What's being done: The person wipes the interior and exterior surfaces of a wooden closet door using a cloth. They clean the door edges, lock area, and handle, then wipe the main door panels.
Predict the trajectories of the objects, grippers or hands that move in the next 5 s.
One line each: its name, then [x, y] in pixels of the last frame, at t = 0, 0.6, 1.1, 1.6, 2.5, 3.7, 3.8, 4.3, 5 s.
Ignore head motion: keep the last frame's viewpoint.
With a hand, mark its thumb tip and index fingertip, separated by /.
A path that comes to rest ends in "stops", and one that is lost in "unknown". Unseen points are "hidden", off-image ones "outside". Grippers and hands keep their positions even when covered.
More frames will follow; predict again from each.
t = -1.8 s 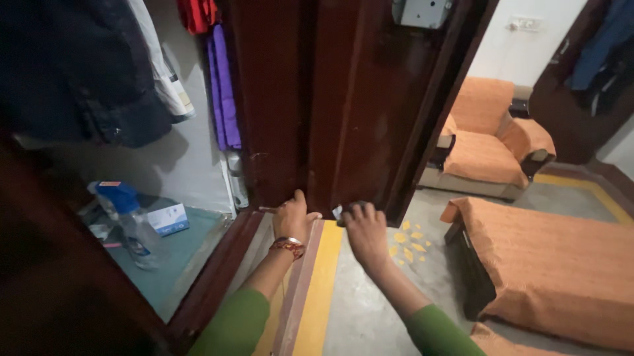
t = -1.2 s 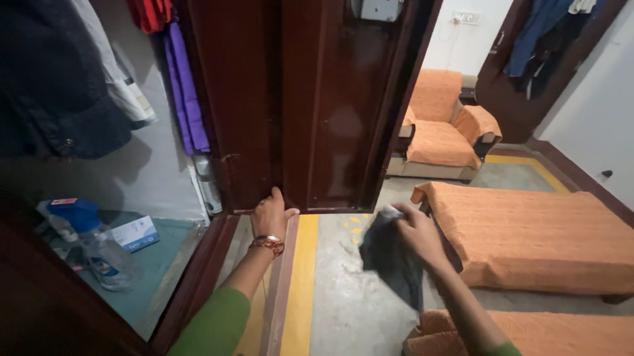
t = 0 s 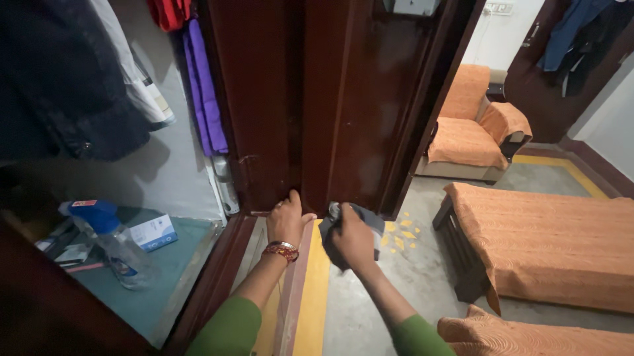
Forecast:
dark grey cloth: [342, 235] [341, 237] [331, 240] [378, 297] [326, 267] [316, 268] [332, 276] [395, 316] [374, 297]
dark brown closet door: [332, 107] [325, 115] [333, 117] [331, 118] [310, 133] [332, 156] [337, 157] [341, 155] [339, 145]
left hand: [315, 215]/[293, 200] [313, 218]/[291, 201] [314, 222]/[291, 207] [314, 224]/[294, 208] [304, 217]/[300, 203] [346, 259]/[347, 249] [350, 259]/[349, 253] [380, 262]/[378, 254] [371, 264]/[365, 262]
right hand: [339, 226]/[343, 206] [358, 232]/[353, 210] [330, 236]/[331, 217] [385, 269]/[383, 259] [386, 194]/[389, 174] [373, 203]/[394, 172] [375, 203]/[398, 170] [381, 197]/[400, 165] [381, 195]/[404, 162]

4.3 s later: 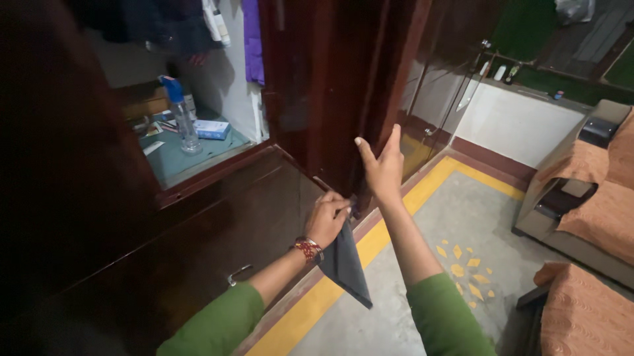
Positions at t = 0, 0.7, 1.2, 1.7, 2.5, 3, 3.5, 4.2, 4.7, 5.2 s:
dark grey cloth: [344, 257] [342, 245] [348, 240] [323, 231] [326, 222] [362, 234] [354, 232] [290, 220] [366, 216] [354, 214]
dark brown closet door: [335, 94] [336, 85] [334, 89] [348, 90] [341, 85] [349, 90] [345, 97] [351, 100] [354, 91] [353, 102]
left hand: [350, 208]/[351, 202] [349, 215]/[349, 215] [345, 208]/[351, 200] [330, 192]/[337, 182] [370, 190]/[369, 187] [364, 211]/[371, 207] [360, 210]/[364, 206] [301, 192]/[301, 189] [364, 183]/[370, 172] [365, 212]/[366, 204]
right hand: [357, 140]/[391, 121] [359, 140]/[397, 121] [359, 138]/[398, 118] [394, 165]/[421, 158] [385, 166]/[414, 146] [387, 165]/[404, 149] [379, 167]/[396, 149] [387, 171]/[403, 156] [387, 173]/[406, 156] [384, 168]/[400, 152]

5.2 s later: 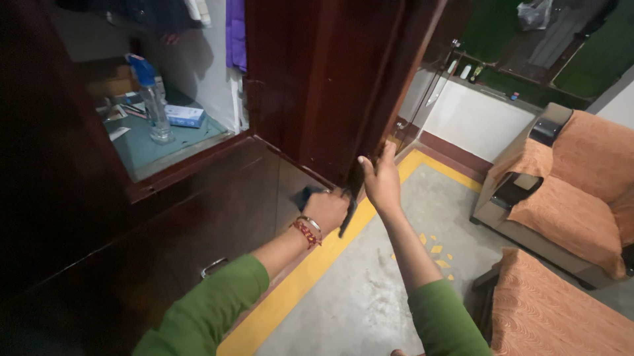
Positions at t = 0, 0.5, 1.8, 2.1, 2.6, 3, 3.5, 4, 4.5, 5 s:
dark grey cloth: [332, 206] [344, 240] [339, 234] [341, 214] [265, 232] [365, 237] [360, 240] [360, 222] [339, 180] [383, 176]
dark brown closet door: [332, 89] [331, 86] [328, 97] [330, 99] [334, 89] [335, 82] [331, 91] [329, 94] [335, 68] [359, 37]
left hand: [343, 203]/[344, 195] [349, 201]/[355, 199] [350, 204]/[354, 200] [343, 200]/[346, 199] [281, 203]/[278, 202] [352, 191]/[358, 178] [352, 207]/[360, 189] [354, 197]/[360, 188] [319, 149]/[321, 140] [379, 139]/[367, 124]
right hand: [363, 158]/[379, 142] [366, 159]/[381, 143] [369, 163]/[383, 147] [370, 161]/[384, 146] [371, 159]/[385, 145] [371, 161]/[385, 145] [375, 160]/[388, 147] [375, 161]/[388, 145] [377, 157]/[390, 141] [391, 164]/[398, 146]

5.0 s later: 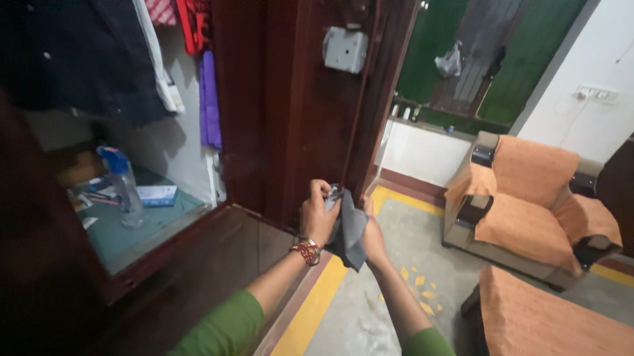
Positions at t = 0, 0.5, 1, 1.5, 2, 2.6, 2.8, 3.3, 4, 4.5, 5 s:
dark grey cloth: [350, 229] [374, 153] [367, 210] [377, 203] [376, 206] [380, 200] [378, 202] [375, 207] [383, 125] [388, 103] [380, 101]
dark brown closet door: [305, 114] [305, 97] [320, 85] [324, 87] [328, 82] [332, 84] [331, 84] [329, 82] [335, 81] [327, 78] [318, 77]
left hand: [339, 196]/[326, 186] [362, 114]/[344, 108] [360, 172]/[345, 160] [364, 165]/[348, 156] [364, 169]/[350, 162] [366, 161]/[355, 154] [366, 164]/[355, 157] [363, 168]/[353, 164] [388, 84]/[379, 81] [359, 118]/[362, 100] [352, 118]/[356, 100]
right hand: [354, 216]/[356, 198] [350, 215]/[364, 198] [402, 109]/[401, 99] [395, 105]/[403, 98] [396, 101]/[404, 93] [397, 102]/[405, 95] [396, 102]/[405, 96] [395, 101]/[406, 92] [386, 108]/[405, 86] [394, 73]/[403, 67] [387, 73]/[397, 65]

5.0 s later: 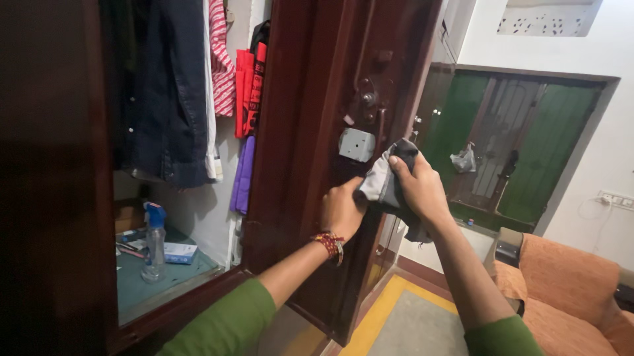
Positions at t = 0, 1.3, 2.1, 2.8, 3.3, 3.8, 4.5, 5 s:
dark brown closet door: [332, 160] [329, 167] [339, 170] [336, 175] [332, 176] [334, 180] stops
left hand: [363, 197]/[366, 180] [358, 105]/[352, 93] [377, 95]/[370, 87] [370, 99]/[369, 89] [369, 101]/[364, 92] [383, 125]/[362, 122] [390, 120]/[375, 127] [392, 131]/[376, 136]
right hand: [394, 159]/[403, 153] [389, 160]/[397, 154] [370, 174]/[413, 158] stops

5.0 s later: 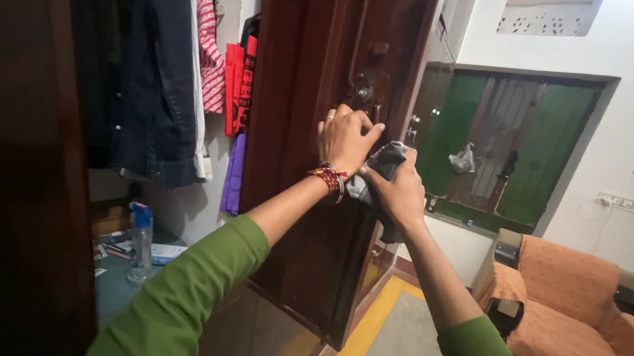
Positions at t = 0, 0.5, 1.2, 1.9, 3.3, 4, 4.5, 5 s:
dark grey cloth: [380, 172] [379, 175] [380, 170] [380, 174] [405, 70] [414, 192] [406, 214] [416, 220]
dark brown closet door: [330, 176] [328, 176] [329, 173] [328, 172] [344, 148] [343, 148] [350, 154] [361, 158]
left hand: [383, 127]/[369, 132] [384, 122]/[369, 127] [382, 127]/[366, 132] [384, 129]/[368, 132] [393, 63]/[386, 52] [395, 56]/[383, 49] [409, 43]/[397, 36] [420, 53]/[407, 44]
right hand: [362, 170]/[400, 154] [361, 172]/[400, 156] [360, 169]/[399, 153] [362, 171]/[400, 154] [404, 83]/[397, 61] [397, 152]/[413, 161] [394, 173]/[410, 181] [404, 177]/[420, 186]

